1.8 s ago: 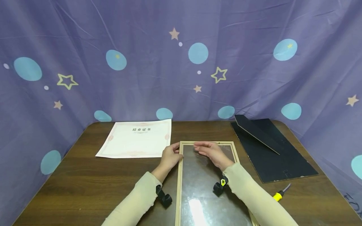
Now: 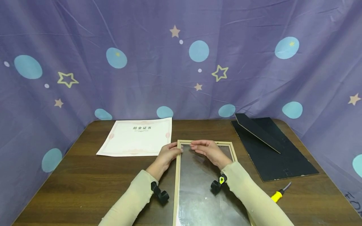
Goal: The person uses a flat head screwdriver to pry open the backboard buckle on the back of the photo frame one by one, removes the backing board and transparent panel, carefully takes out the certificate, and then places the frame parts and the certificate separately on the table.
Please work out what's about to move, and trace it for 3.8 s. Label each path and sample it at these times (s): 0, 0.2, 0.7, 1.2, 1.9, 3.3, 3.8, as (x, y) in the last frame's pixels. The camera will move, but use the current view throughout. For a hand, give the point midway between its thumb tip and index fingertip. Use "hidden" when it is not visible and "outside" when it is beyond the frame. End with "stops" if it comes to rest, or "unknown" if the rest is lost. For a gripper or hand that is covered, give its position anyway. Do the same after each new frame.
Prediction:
right hand: (189, 145) (189, 145) (189, 143) (186, 140) (183, 142) (197, 144) (199, 146)

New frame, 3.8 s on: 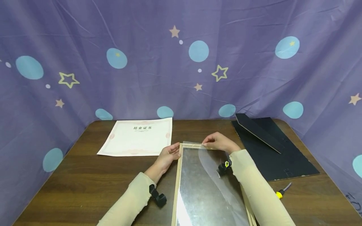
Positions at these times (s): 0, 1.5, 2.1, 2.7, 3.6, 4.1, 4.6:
wooden photo frame: (212, 188) (208, 193) (207, 194) (206, 194) (205, 197) stops
transparent plastic panel: (212, 184) (208, 188) (200, 179) (196, 161) (205, 128) (204, 125) (203, 131)
left hand: (176, 149) (175, 153) (175, 154) (175, 154) (175, 156) (174, 158) (174, 159)
right hand: (199, 146) (196, 150) (200, 142) (219, 128) (236, 120) (232, 120) (227, 124)

